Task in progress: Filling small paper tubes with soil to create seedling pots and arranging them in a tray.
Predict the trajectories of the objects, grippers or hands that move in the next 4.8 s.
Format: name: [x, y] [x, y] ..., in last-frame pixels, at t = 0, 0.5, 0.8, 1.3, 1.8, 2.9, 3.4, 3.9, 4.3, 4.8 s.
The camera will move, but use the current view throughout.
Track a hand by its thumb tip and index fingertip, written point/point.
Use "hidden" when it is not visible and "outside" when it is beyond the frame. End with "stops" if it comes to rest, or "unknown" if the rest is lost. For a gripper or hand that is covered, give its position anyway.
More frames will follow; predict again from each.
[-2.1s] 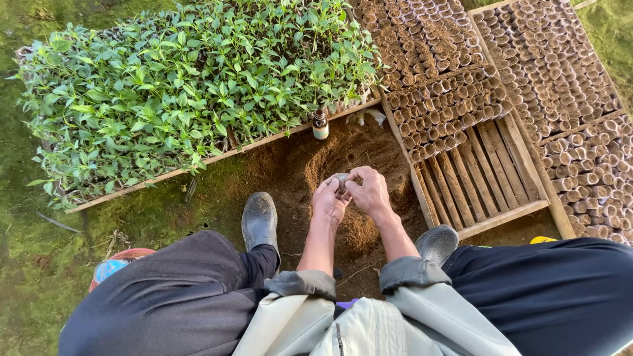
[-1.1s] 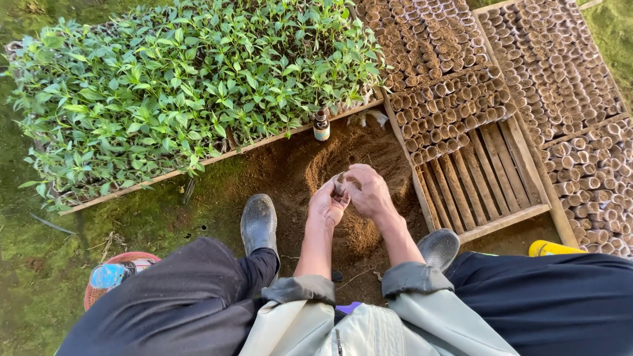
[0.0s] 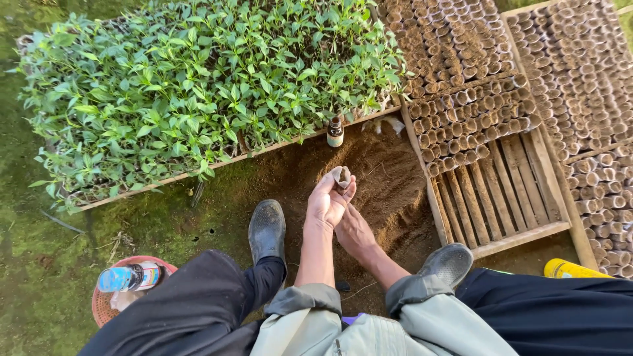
small whitish seedling tube: [341, 177] [345, 186] [347, 190] [351, 190] [353, 191] [348, 188] [354, 194] [351, 194] [346, 186] [334, 179]
left hand: [331, 173]/[338, 167] [332, 180]/[341, 177] [337, 181]/[344, 179] [340, 183]/[347, 180] [344, 183]/[351, 181] [337, 184]/[349, 183] [341, 186]/[351, 186] [341, 185]/[349, 179] [334, 183]/[340, 175] [325, 177]/[335, 172]
right hand: [335, 224]/[337, 212] [357, 212]/[356, 207] [369, 182]/[368, 180] [368, 187]/[365, 181] [369, 189]/[364, 184] [376, 194]/[369, 184] [365, 197]/[359, 200] [354, 205]/[351, 191] [365, 185]/[368, 174] [347, 158]/[357, 135]

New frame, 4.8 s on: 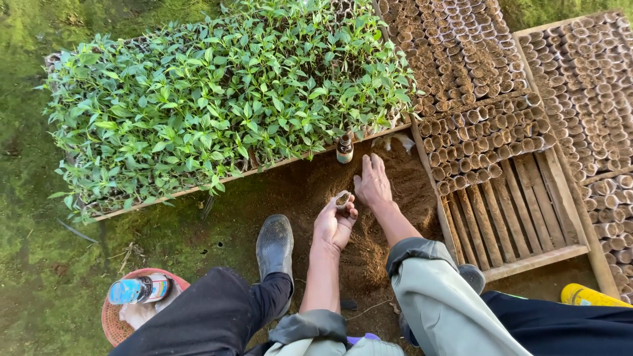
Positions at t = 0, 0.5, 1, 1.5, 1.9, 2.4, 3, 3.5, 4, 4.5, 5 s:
small whitish seedling tube: [342, 201] [345, 197] [349, 199] [356, 201] [357, 202] [354, 206] [357, 205] [352, 206] [343, 204] [346, 205] [349, 207]
right hand: [356, 179]/[367, 156] [346, 246]/[348, 236] [365, 213]/[369, 207] [371, 198]/[367, 194] [368, 200]/[362, 196] [374, 214]/[357, 205] [361, 215]/[356, 200] [367, 213]/[358, 200] [357, 246]/[359, 237] [368, 214]/[367, 207] [358, 210]/[351, 202]

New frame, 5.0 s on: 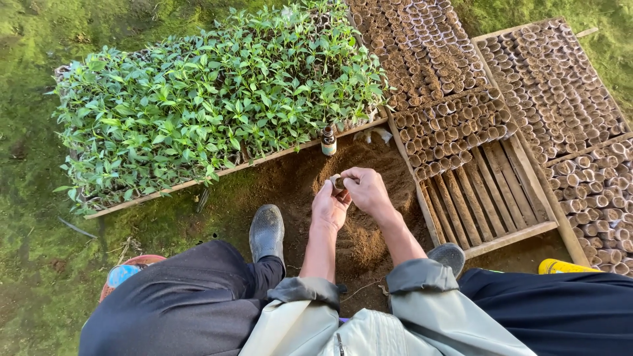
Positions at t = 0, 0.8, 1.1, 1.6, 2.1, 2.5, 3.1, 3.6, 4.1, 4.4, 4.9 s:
small whitish seedling tube: [338, 184] [342, 185] [343, 185] [343, 185] [344, 187] [375, 180] [496, 158] [490, 153] stops
left hand: [324, 178]/[335, 178] [328, 179]/[338, 174] [334, 179]/[344, 175] [333, 179]/[344, 175] [325, 177]/[344, 177] [364, 170]/[367, 176] [387, 198]/[366, 174] [381, 201]/[362, 178] stops
right hand: [346, 183]/[339, 177] [362, 173]/[370, 174] [344, 183]/[355, 178] [345, 183]/[354, 179] [345, 182]/[352, 176] [380, 178]/[381, 172] [508, 155]/[507, 151] [501, 148]/[498, 145] [498, 146]/[496, 145] [498, 147]/[495, 147] [499, 146]/[495, 151]

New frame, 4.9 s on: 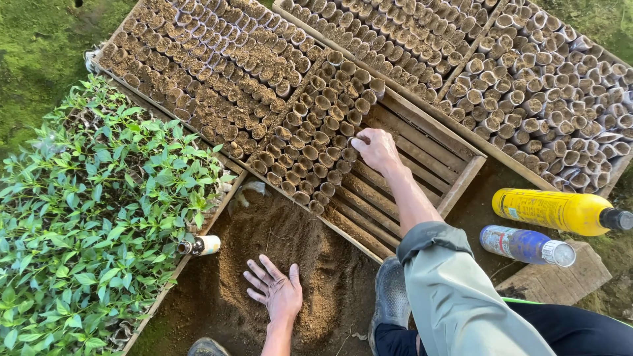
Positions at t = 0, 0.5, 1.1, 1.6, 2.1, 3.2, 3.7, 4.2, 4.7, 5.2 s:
small whitish seedling tube: hidden hidden hidden [229, 212] [248, 255] [253, 297] [255, 305] [254, 306] [244, 315] [237, 315]
left hand: [294, 267]/[259, 258] [292, 266]/[257, 257] [240, 283]/[249, 282] [233, 299]/[235, 293] [245, 278]/[241, 273] [251, 299]/[252, 298] [259, 320]/[252, 308] [257, 315]/[259, 311] [246, 326]/[250, 320] [237, 327]/[242, 320]
right hand: [355, 142]/[358, 145] [361, 146]/[365, 142] [250, 213]/[251, 207] [239, 217]/[239, 216] [246, 255]/[250, 243] [256, 311]/[256, 308] [258, 306]/[259, 304] [261, 308]/[264, 303] [272, 300]/[272, 285] [282, 321]/[283, 299]

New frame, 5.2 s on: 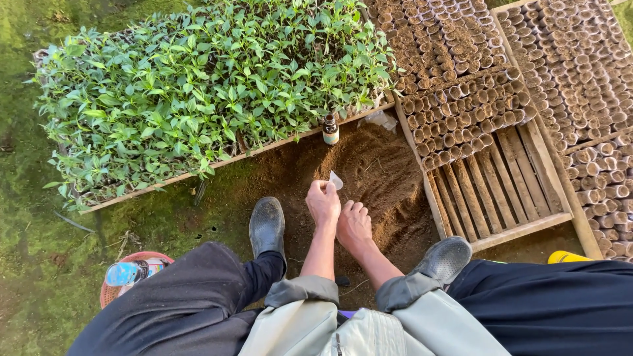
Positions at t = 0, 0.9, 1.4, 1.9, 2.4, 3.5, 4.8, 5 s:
small whitish seedling tube: [335, 181] [346, 182] [347, 183] [349, 185] stops
left hand: [332, 187]/[333, 188] [344, 187]/[344, 189] [349, 186]/[349, 190] [351, 186]/[350, 184] [354, 182]/[351, 186] [340, 180]/[339, 177] stops
right hand: [342, 217]/[352, 205] [357, 182]/[354, 176] [359, 183]/[355, 177] [366, 181]/[364, 178] [363, 180]/[364, 180] [361, 184]/[360, 181] [360, 186]/[354, 178] [365, 195]/[353, 183]

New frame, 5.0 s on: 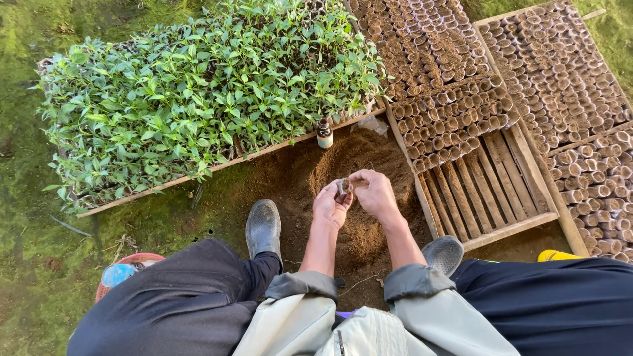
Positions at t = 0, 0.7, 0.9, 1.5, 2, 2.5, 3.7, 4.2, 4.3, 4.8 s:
small whitish seedling tube: [343, 188] [341, 191] [333, 185] [329, 174] [334, 178] [335, 178] [342, 184] stops
left hand: [333, 183]/[335, 181] [339, 184]/[340, 180] [330, 179]/[331, 177] [320, 169]/[326, 160] [325, 172]/[329, 163] [326, 174]/[332, 167] [331, 178]/[338, 173] stops
right hand: [359, 192]/[348, 181] [344, 191]/[342, 189] [351, 183]/[350, 177] [323, 190]/[318, 176] [329, 223]/[333, 218] [355, 180]/[354, 181] [353, 175]/[350, 173] [353, 178]/[347, 174] [354, 178]/[347, 173] [346, 191]/[344, 184]

